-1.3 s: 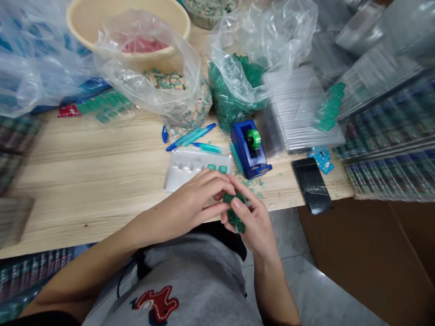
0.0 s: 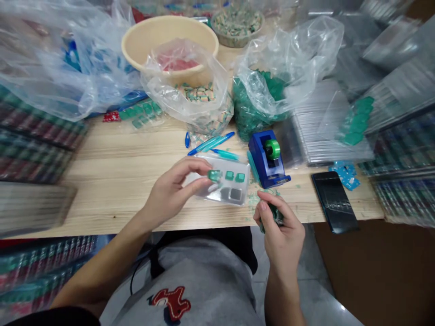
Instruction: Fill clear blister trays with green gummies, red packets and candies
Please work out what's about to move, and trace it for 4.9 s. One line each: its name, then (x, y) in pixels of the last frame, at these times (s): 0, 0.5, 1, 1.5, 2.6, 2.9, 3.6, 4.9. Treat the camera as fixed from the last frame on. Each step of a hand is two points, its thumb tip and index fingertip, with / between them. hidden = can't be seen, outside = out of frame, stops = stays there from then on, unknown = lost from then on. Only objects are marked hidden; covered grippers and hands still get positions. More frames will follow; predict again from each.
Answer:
handful of green gummies: (274, 216) (265, 221) (256, 220) (245, 225) (301, 214) (275, 204) (243, 216) (244, 208)
square green gummy: hidden hidden hidden hidden (227, 197) (224, 202) (222, 206) (208, 172)
left hand: (210, 178)/(211, 174) (220, 175)/(220, 172) (217, 175)/(224, 178) (237, 207)/(245, 196) (221, 202)/(225, 205) (228, 213)/(223, 205) (222, 207)/(225, 205) (206, 171)/(215, 164)
right hand: (259, 202)/(256, 195) (260, 205)/(254, 201) (282, 194)/(247, 195) (274, 197)/(231, 188) (278, 196)/(270, 195) (265, 192)/(258, 189) (221, 212)/(223, 202) (251, 177)/(236, 185)

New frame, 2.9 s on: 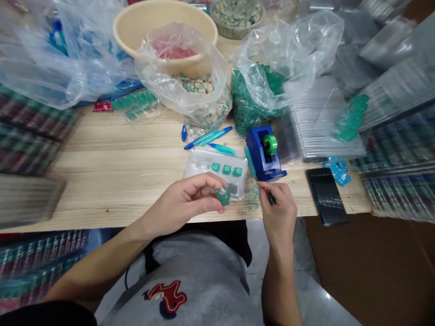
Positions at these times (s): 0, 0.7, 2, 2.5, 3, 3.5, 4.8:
handful of green gummies: (271, 197) (240, 209) (241, 201) (241, 203) (232, 205) (231, 210) (238, 201)
square green gummy: (222, 195) (219, 199) (205, 166) stops
square green gummy: hidden hidden hidden (225, 192) (216, 192) (210, 203) (192, 160)
left hand: (226, 205)/(220, 198) (219, 200)/(222, 198) (203, 165)/(213, 158) (223, 194)/(231, 187) (222, 196)/(209, 195) (218, 194)/(217, 177) (194, 161)/(190, 159)
right hand: (261, 186)/(254, 183) (218, 205)/(221, 196) (248, 171)/(233, 179) (250, 174)/(229, 173) (221, 197)/(221, 183) (217, 201)/(224, 200) (228, 191)/(230, 187)

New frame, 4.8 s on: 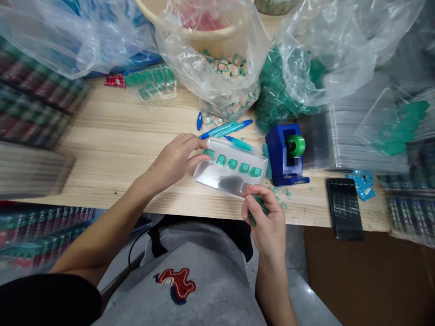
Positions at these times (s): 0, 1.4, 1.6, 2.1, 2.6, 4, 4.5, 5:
handful of green gummies: (257, 207) (270, 227) (265, 230) (237, 227) (236, 219) (233, 262) (211, 237) (223, 230)
clear blister tray: (230, 169) (232, 173) (232, 172) (235, 172) (234, 170) (232, 213) (209, 181) (147, 77)
square green gummy: (244, 168) (244, 168) (244, 168) (248, 167) (247, 167) (256, 197) (224, 177) hidden
square green gummy: (232, 164) (232, 164) (232, 164) (234, 161) (234, 161) (233, 189) (210, 175) hidden
square green gummy: (222, 159) (222, 159) (222, 159) (222, 157) (223, 156) (218, 189) (194, 173) hidden
square green gummy: (209, 154) (210, 158) (210, 158) (211, 154) (211, 152) hidden (179, 172) hidden
left hand: (211, 156)/(206, 152) (224, 185)/(217, 195) (225, 186)/(216, 194) (224, 186)/(216, 192) (222, 183)/(215, 192) (217, 193)/(239, 186) (172, 172)/(174, 136) (129, 47)/(109, 43)
right hand: (246, 194)/(248, 190) (261, 212)/(256, 208) (255, 215)/(250, 212) (233, 209)/(222, 200) (228, 202)/(221, 190) (226, 241)/(223, 200) (198, 223)/(197, 184) (226, 203)/(211, 194)

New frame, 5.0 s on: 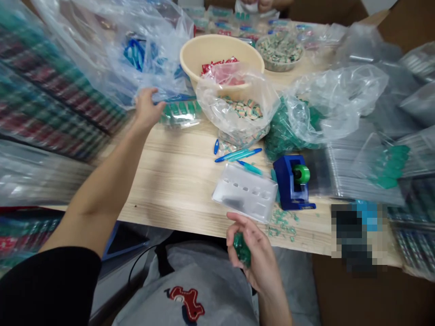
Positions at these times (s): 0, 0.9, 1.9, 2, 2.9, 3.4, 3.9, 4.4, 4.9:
handful of green gummies: (242, 248) (259, 246) (285, 236) (285, 232) hidden hidden (279, 225) hidden hidden
square green gummy: hidden (249, 227) (265, 222) (265, 218) (264, 197) stops
square green gummy: hidden hidden hidden hidden hidden hidden (281, 216) (272, 211) (253, 192)
left hand: (172, 95)/(156, 90) (243, 229)/(247, 228) (267, 212)/(270, 207) (270, 207)/(273, 205) (258, 179)/(259, 182) (260, 183)/(262, 185) (278, 219)/(288, 214) (265, 213)/(271, 209) (254, 188)/(253, 187)
right hand: (245, 222)/(230, 214) (270, 220)/(249, 206) (268, 226)/(270, 210) (271, 220)/(274, 207) (267, 201)/(258, 193) (280, 196)/(274, 184) (302, 210)/(266, 188) (271, 213)/(274, 209) (287, 214)/(288, 207)

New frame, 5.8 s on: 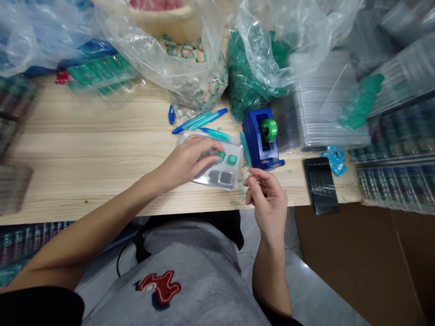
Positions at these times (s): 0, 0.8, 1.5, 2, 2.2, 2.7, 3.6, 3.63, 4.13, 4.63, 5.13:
handful of green gummies: hidden (247, 187) (242, 196) (239, 202) (235, 201) (241, 199) hidden hidden hidden hidden (226, 228)
square green gummy: hidden hidden (220, 187) (214, 192) (207, 191) (223, 191) hidden hidden hidden (182, 176) (196, 222)
left hand: (220, 157)/(223, 154) (236, 185)/(242, 176) (226, 192)/(226, 186) (225, 196)/(205, 184) (213, 178)/(207, 174) (224, 198)/(219, 190) (211, 211)/(225, 199) (212, 213)/(225, 199) (216, 207)/(213, 209) (180, 176)/(190, 166) (198, 235)/(198, 215)
right hand: (249, 178)/(248, 171) (265, 165)/(245, 160) (225, 190)/(223, 184) (223, 192)/(224, 195) (219, 189)/(219, 192) (231, 186)/(224, 187) (227, 210)/(219, 186) (227, 209)/(219, 187) unknown

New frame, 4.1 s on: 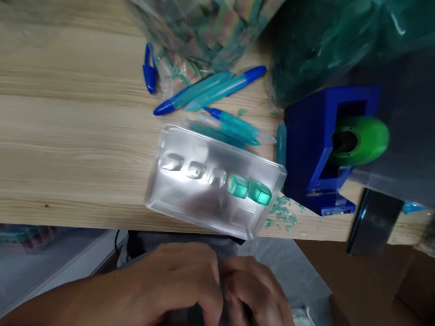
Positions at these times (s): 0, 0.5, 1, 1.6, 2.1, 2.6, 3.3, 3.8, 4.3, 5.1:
handful of green gummies: hidden hidden outside (288, 321) hidden hidden (301, 263) (336, 322) (345, 319) hidden
square green gummy: hidden hidden outside (207, 223) (215, 193) (219, 178) (216, 181) stops

